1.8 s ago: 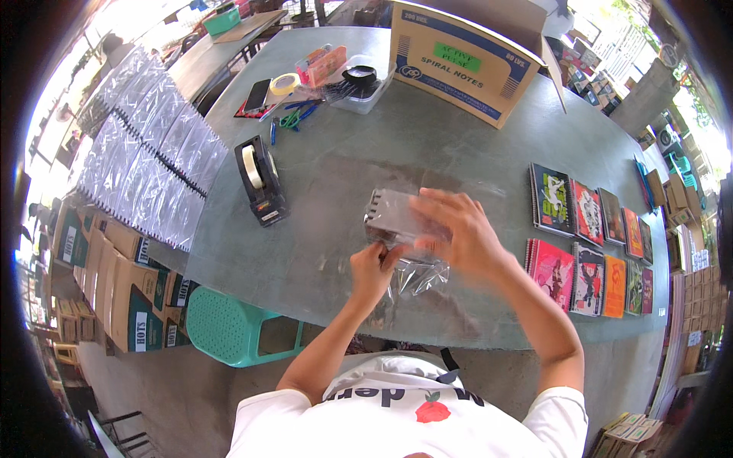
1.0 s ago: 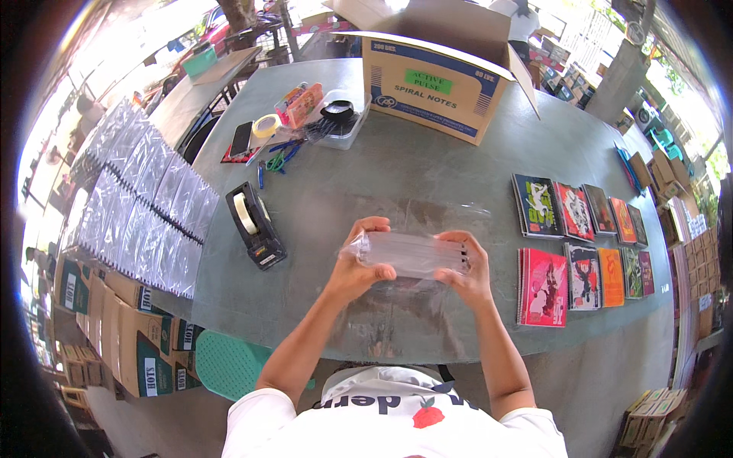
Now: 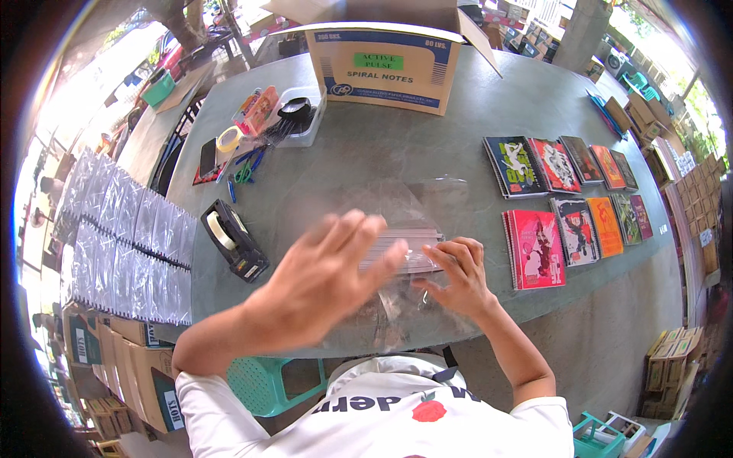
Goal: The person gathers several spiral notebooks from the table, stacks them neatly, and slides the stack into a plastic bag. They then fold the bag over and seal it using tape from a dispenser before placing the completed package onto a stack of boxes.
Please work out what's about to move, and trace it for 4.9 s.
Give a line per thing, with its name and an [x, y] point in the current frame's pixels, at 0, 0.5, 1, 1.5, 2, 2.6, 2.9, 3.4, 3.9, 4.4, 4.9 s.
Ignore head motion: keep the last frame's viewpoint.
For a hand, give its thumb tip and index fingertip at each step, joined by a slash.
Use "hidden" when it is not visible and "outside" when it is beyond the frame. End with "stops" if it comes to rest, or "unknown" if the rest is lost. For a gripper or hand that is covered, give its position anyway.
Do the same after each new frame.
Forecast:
plastic-wrapped notebook bundle with purple cover: [395, 252] [392, 249] [383, 256] [382, 247] [385, 247] [378, 248] [373, 249] [365, 257] [371, 248] [371, 314] [51, 259]
left hand: [365, 293]/[386, 269] [371, 251]/[360, 252] [358, 257]/[359, 232] [382, 270]/[381, 246] [366, 244]/[363, 220] [377, 287]/[380, 279] [321, 262]/[319, 254] [245, 270]/[251, 275] [381, 268]/[378, 277] [347, 316]/[322, 283] [38, 291]/[37, 286]
right hand: [421, 282]/[423, 250] [414, 280]/[395, 259] [405, 291]/[389, 272] [401, 290]/[394, 266] [402, 232]/[420, 213] [420, 275]/[401, 246] [399, 266]/[373, 246] [408, 267]/[370, 252] [401, 267]/[370, 253] [425, 273]/[401, 293] outside

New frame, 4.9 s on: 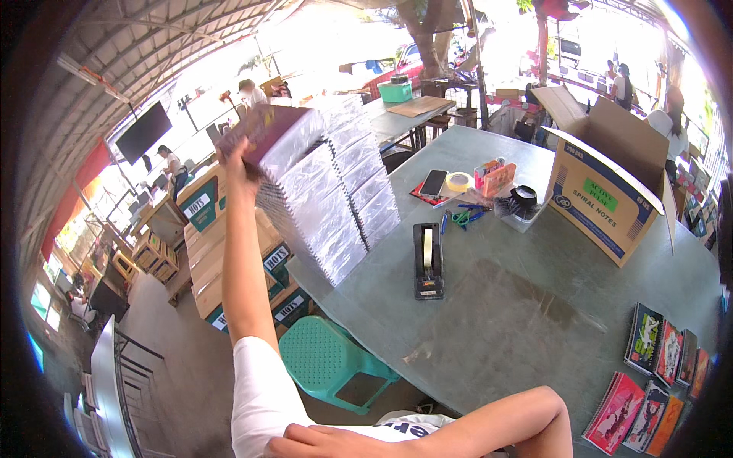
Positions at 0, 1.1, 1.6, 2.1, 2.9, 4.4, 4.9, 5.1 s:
pink tennis notebook: [615, 413] [615, 413] [597, 414] hidden hidden hidden hidden hidden
left hand: [243, 143]/[242, 139] [605, 411]/[607, 398] [623, 350]/[618, 327] [645, 352]/[656, 344] unknown
right hand: outside outside [600, 432]/[620, 425] unknown

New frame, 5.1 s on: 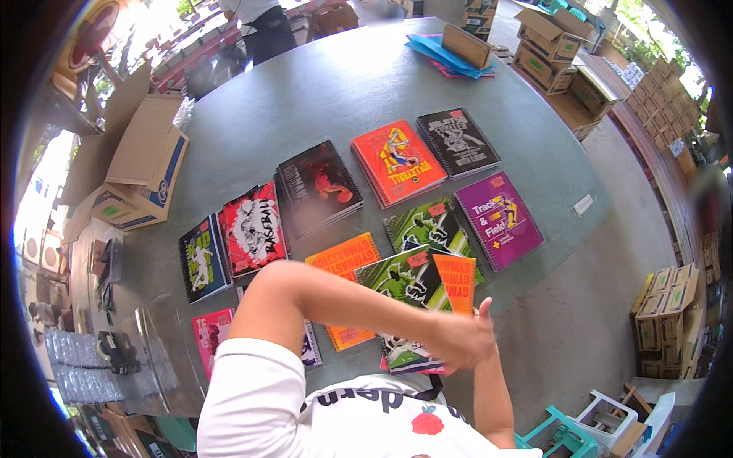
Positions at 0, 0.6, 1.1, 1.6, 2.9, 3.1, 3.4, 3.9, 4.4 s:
orange gymnastics notebook: [452, 286] [418, 266] [474, 261] hidden [505, 300] stops
green soccer notebook: [403, 303] [395, 317] [420, 262] [443, 265] [462, 269] [461, 268] stops
black and red basketball notebook: [320, 187] [362, 254] [441, 321] hidden hidden hidden hidden hidden hidden
red and white baseball notebook: [253, 230] [253, 230] [280, 204] [451, 315] [415, 312] [412, 309] [411, 314] [406, 322] [412, 306]
red-orange volleyball notebook: [399, 163] [399, 163] [399, 163] [408, 161] [450, 336] [447, 336] [447, 340] [449, 342] [404, 376]
black jiu-jitsu notebook: [458, 142] [458, 142] [458, 142] [458, 142] [458, 142] [458, 142] [458, 142] [475, 157] [441, 337]
left hand: [453, 364]/[465, 354] [367, 302]/[368, 296] [274, 214]/[273, 193] [423, 193]/[422, 173] [412, 239]/[398, 237] [418, 251]/[405, 245] [425, 206]/[424, 187] [462, 154]/[475, 147] [469, 233]/[501, 226]
right hand: [453, 317]/[446, 302] [440, 280]/[427, 276] [469, 310]/[464, 295] [468, 321]/[468, 301] [475, 344]/[471, 329] [467, 344]/[468, 324] [467, 344]/[468, 325] [469, 345]/[466, 329] [462, 346]/[468, 323]

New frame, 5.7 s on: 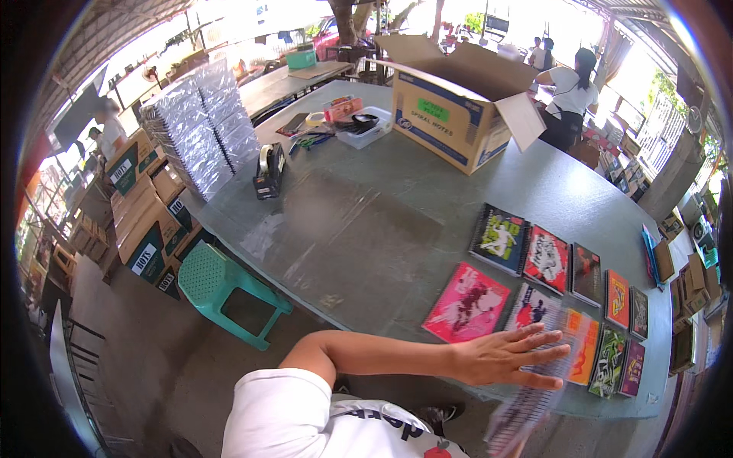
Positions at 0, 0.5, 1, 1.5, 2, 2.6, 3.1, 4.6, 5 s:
stack of assorted spiral notebooks: [536, 395] [384, 280] [320, 220] [334, 227] [334, 249] [357, 284] [337, 247] [357, 246] [355, 244]
left hand: [512, 371]/[557, 373] [335, 266]/[341, 233] [297, 224]/[301, 200] [299, 222]/[312, 191] [305, 259]/[315, 232] [313, 277]/[325, 257] [300, 243]/[316, 208] [316, 248]/[329, 248] [313, 242]/[321, 242]
right hand: [517, 400]/[506, 388] [403, 272]/[392, 269] [309, 230]/[346, 200] [310, 229]/[367, 219] [309, 240]/[356, 225] [336, 287]/[350, 283] [314, 251]/[367, 230] [350, 251]/[363, 288] [399, 271]/[413, 278]

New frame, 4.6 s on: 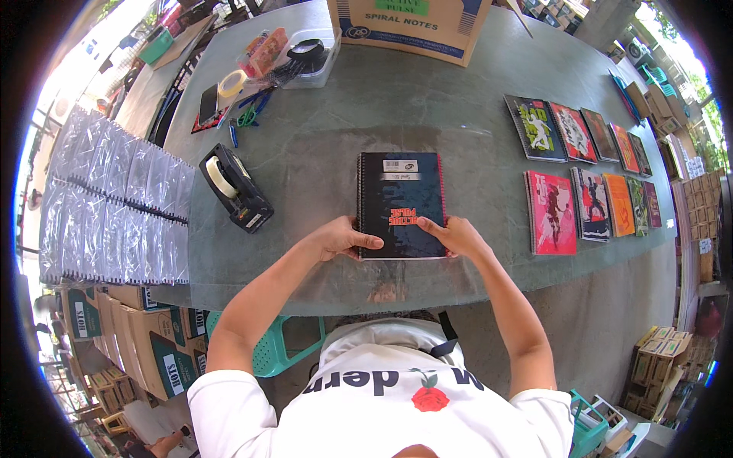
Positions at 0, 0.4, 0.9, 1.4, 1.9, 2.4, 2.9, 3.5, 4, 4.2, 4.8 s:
clear plastic wrapping sheet: [401, 212] [401, 212] [438, 199] [436, 202] [400, 202] [400, 198] [403, 189] [366, 204] [390, 203] [396, 205] [398, 201]
left hand: [380, 246]/[375, 229] [368, 241]/[360, 228] [351, 203]/[341, 181] [347, 205]/[344, 196] [382, 186]/[360, 156] [441, 159]/[445, 131] [428, 145]/[419, 140] [323, 175]/[323, 171] [406, 215]/[397, 214] [408, 227]/[402, 220] [349, 141]/[362, 102]
right hand: [417, 222]/[446, 249] [480, 213]/[486, 209] [502, 214]/[503, 213] [484, 207]/[485, 219] [396, 218]/[409, 224] [381, 225]/[390, 222] [388, 223]/[401, 195] [381, 213]/[389, 184] [400, 244]/[395, 182] [404, 238]/[393, 179] [401, 247]/[401, 220]

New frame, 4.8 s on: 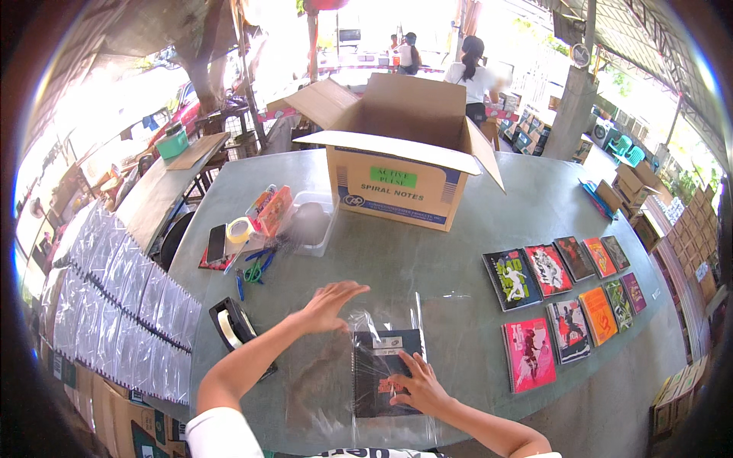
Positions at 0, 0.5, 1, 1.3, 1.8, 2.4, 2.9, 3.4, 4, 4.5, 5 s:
stack of assorted spiral notebooks: [388, 373] [389, 375] [386, 374] [386, 375] [384, 370] [392, 368] [386, 372] [389, 372] [394, 389] stops
clear plastic wrapping sheet: [386, 366] [385, 366] [380, 364] [383, 373] [381, 374] [388, 373] [387, 374] [389, 367] [385, 412] [385, 412] [399, 390]
left hand: [343, 314]/[355, 281] [349, 348]/[360, 343] [375, 243]/[370, 237] [347, 328]/[360, 321] [376, 437]/[384, 427] [259, 366]/[266, 375] [399, 354]/[386, 352] [371, 355]/[347, 345] [333, 407]/[351, 385] [338, 413]/[359, 400] [340, 390]/[372, 369]
right hand: [389, 403]/[389, 381] [392, 404]/[390, 384] [389, 396]/[392, 381] [389, 405]/[386, 385] [394, 398]/[398, 380] [403, 378]/[392, 329] [390, 384]/[392, 326] [402, 359]/[425, 334] [395, 369]/[383, 321] [498, 351]/[505, 339] [432, 400]/[453, 378]

